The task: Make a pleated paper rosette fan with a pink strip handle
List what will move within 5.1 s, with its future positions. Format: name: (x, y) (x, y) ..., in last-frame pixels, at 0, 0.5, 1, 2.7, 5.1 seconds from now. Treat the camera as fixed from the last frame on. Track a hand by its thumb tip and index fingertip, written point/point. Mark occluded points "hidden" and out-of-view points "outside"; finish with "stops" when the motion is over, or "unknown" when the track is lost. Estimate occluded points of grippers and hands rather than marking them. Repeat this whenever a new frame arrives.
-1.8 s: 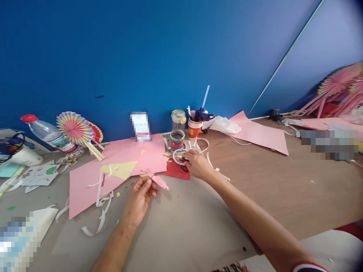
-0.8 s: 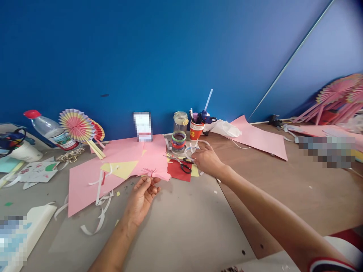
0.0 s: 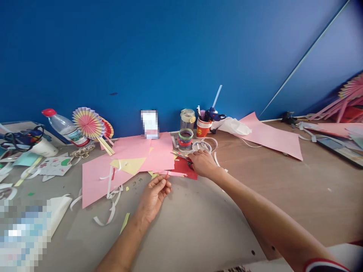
pink pleated paper fan with red and yellow rim: (173, 174) (172, 174) (168, 172) (151, 172) (173, 176)
black-handled scissors: (188, 160) (189, 159) (196, 165) (203, 203) (205, 206)
stack of colored tape rolls: (185, 140) (182, 142) (185, 158) (185, 140) (185, 140)
left hand: (168, 180)/(168, 177) (168, 180)/(168, 177) (165, 179)/(165, 176) (149, 171)/(148, 169) (169, 180)/(167, 183)
right hand: (192, 164)/(190, 160) (192, 164)/(185, 159) (201, 163)/(191, 165) (199, 175)/(193, 164) (219, 195)/(200, 191)

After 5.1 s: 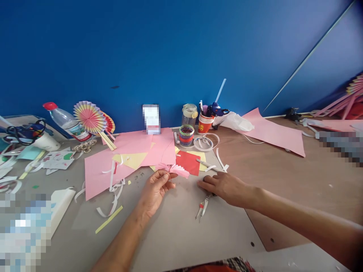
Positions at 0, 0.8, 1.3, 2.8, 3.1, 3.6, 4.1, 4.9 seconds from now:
pink pleated paper fan with red and yellow rim: (174, 170) (169, 166) (166, 165) (171, 171) (172, 172) (167, 164) (166, 168) (161, 167)
black-handled scissors: (205, 199) (199, 193) (190, 182) (191, 181) (193, 181) (201, 160) (203, 159) (205, 159)
left hand: (170, 174)/(168, 177) (170, 174)/(168, 174) (167, 171)/(165, 173) (171, 175)/(169, 179) (172, 177)/(170, 180) (162, 170)/(162, 172) (151, 170)/(154, 173) (150, 178)/(153, 182)
right hand: (219, 189)/(201, 186) (203, 207)/(191, 199) (194, 190)/(186, 190) (194, 196)/(185, 192) (195, 195)/(188, 192) (204, 171)/(197, 161) (205, 166)/(206, 159) (167, 164)/(167, 163)

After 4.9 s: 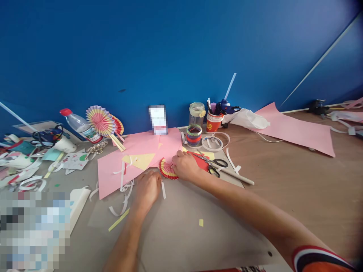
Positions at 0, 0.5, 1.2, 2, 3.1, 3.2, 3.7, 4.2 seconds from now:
pink pleated paper fan with red and yellow rim: (169, 168) (176, 163) (175, 172) stops
left hand: (158, 178)/(161, 183) (153, 169)/(151, 161) (170, 170)/(173, 165) (171, 172)/(176, 171) (170, 173)/(174, 172) (170, 173)/(174, 172) (172, 176)/(176, 174) (172, 176)/(174, 180)
right hand: (174, 165)/(175, 164) (182, 158)/(183, 162) (180, 166)/(181, 168) (180, 167)/(179, 163) (183, 170)/(174, 164) (182, 170)/(174, 164) (181, 168)/(177, 166) (181, 166)/(177, 166)

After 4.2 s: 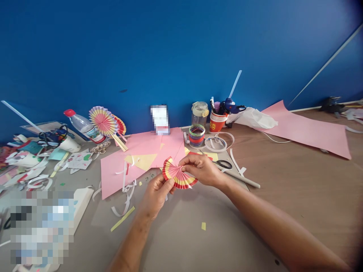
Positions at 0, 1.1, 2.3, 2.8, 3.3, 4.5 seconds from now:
pink pleated paper fan with red and yellow rim: (179, 174) (174, 174) (175, 174) (171, 172) (175, 166) (171, 162)
left hand: (174, 178)/(176, 182) (171, 174)/(173, 164) (173, 178)/(167, 165) (171, 176)/(175, 171) (172, 180)/(171, 171) (170, 173)/(168, 171)
right hand: (183, 168)/(179, 168) (181, 169)/(176, 170) (182, 172)/(180, 173) (179, 173)/(175, 174) (183, 166)/(181, 166) (182, 159)/(182, 158)

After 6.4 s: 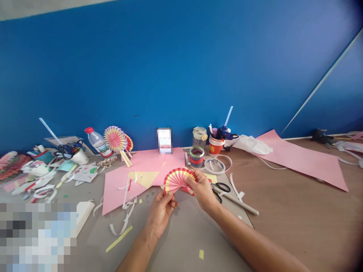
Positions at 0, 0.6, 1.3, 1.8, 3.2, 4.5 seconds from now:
pink pleated paper fan with red and yellow rim: (179, 180) (178, 179) (177, 183) (180, 184) (186, 188) (173, 183)
left hand: (174, 191)/(171, 196) (171, 188)/(170, 193) (163, 186)/(162, 183) (164, 190)/(165, 192) (164, 187)/(165, 192) (178, 197)/(176, 198)
right hand: (184, 175)/(186, 174) (185, 175)/(186, 173) (181, 183)/(182, 181) (185, 179)/(187, 167) (188, 179)/(187, 181) (183, 178)/(187, 183)

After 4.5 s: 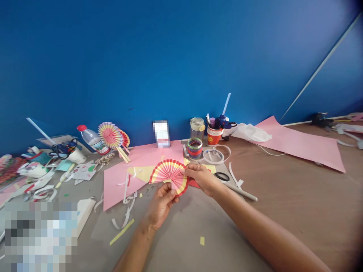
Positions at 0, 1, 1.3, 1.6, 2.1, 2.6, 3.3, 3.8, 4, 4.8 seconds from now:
pink pleated paper fan with red and yellow rim: (170, 176) (181, 180) (169, 170) (167, 170) (168, 171) (170, 169) (172, 169) (172, 168) (172, 168) (175, 171)
left hand: (176, 190)/(175, 191) (166, 188)/(174, 188) (163, 181)/(164, 183) (163, 180)/(162, 180) (168, 183)/(168, 182) (160, 179)/(165, 180) (171, 182)/(173, 183) (174, 184)/(176, 187) (174, 184)/(175, 188) (177, 186)/(182, 188)
right hand: (181, 171)/(185, 176) (185, 167)/(191, 174) (180, 173)/(178, 175) (174, 180)/(176, 182) (172, 182)/(174, 188) (174, 181)/(178, 186) (174, 181)/(174, 185) (177, 178)/(177, 182) (176, 179)/(177, 183) (177, 177)/(180, 183)

